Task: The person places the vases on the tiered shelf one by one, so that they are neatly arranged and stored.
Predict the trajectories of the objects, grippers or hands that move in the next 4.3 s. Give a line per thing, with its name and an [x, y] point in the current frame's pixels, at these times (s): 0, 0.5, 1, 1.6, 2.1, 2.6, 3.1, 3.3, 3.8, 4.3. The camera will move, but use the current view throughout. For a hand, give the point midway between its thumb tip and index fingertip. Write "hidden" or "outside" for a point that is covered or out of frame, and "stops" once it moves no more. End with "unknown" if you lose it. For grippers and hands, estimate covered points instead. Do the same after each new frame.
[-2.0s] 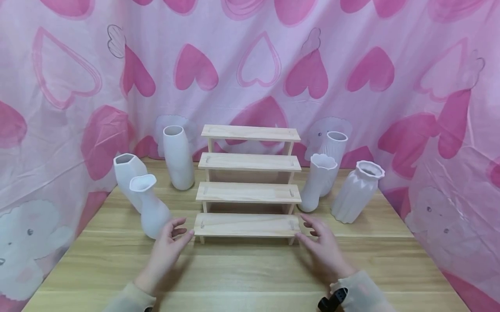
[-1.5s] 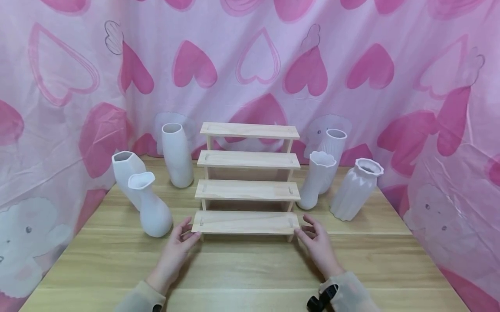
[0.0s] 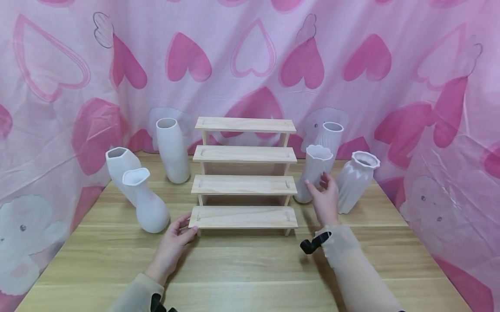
white vase with wide flared scalloped rim: [312, 173] [312, 173] [312, 173] [312, 173] [312, 173] [313, 175] [318, 178] [321, 181] [328, 187] [327, 190]
right hand: [318, 176] [315, 175] [313, 175] [311, 176] [311, 177] [314, 178] [318, 183] [320, 186] [328, 192] [324, 196]

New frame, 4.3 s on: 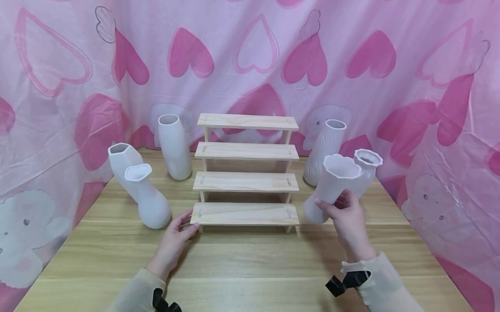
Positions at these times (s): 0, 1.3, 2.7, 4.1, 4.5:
white vase with wide flared scalloped rim: [329, 188] [283, 188] [267, 187] stops
right hand: [326, 194] [281, 193] [266, 192] [266, 193] [285, 194]

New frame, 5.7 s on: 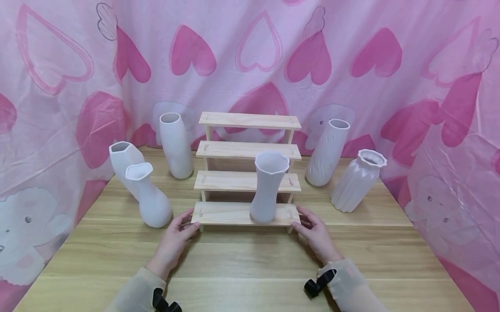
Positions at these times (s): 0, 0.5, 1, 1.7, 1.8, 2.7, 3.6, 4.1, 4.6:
white bulbous vase with narrow neck: [151, 196] [151, 196] [151, 196] [152, 196] [152, 197] [172, 188] [218, 188] [231, 190] [234, 190]
left hand: [196, 218] [169, 208] [140, 185] [147, 183] [147, 184] [173, 177] [224, 182] [238, 183] [242, 183]

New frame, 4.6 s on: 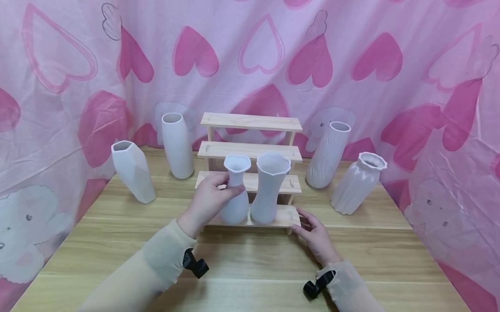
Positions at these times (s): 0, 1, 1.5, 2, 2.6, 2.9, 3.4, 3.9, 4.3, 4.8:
left hand: [243, 183] [243, 183] [240, 182] [229, 182] [194, 190] [189, 198] [192, 210] [197, 215] stops
right hand: [295, 218] [295, 218] [295, 218] [295, 218] [295, 218] [295, 218] [295, 218] [295, 218] [303, 213] [336, 198]

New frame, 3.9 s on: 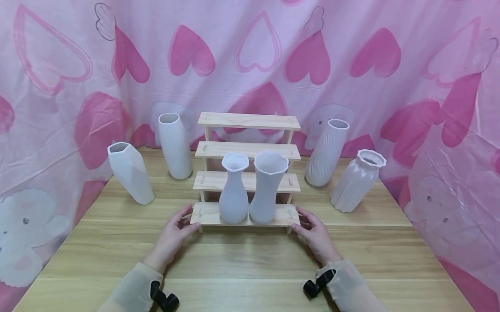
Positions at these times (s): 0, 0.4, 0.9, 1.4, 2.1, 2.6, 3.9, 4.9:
wide white ribbed vase with ruffled rim: [357, 181] [357, 181] [357, 181] [357, 181] [357, 181] [358, 180] [353, 173] [311, 155]
right hand: [294, 217] [303, 212] [335, 196] [360, 186] [366, 184] [359, 183] [351, 175] [308, 159]

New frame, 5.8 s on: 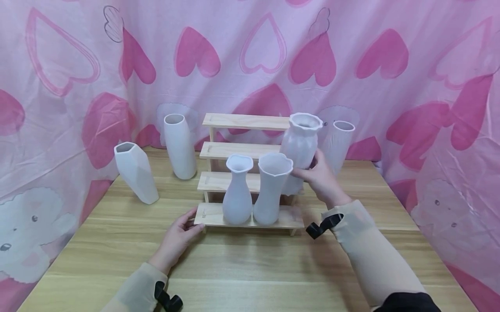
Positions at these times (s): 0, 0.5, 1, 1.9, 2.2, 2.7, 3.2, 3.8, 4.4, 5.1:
right hand: [293, 157] [292, 158] [291, 158] [292, 157] [292, 157] [294, 162] [305, 175] [304, 210] [299, 219] [299, 219]

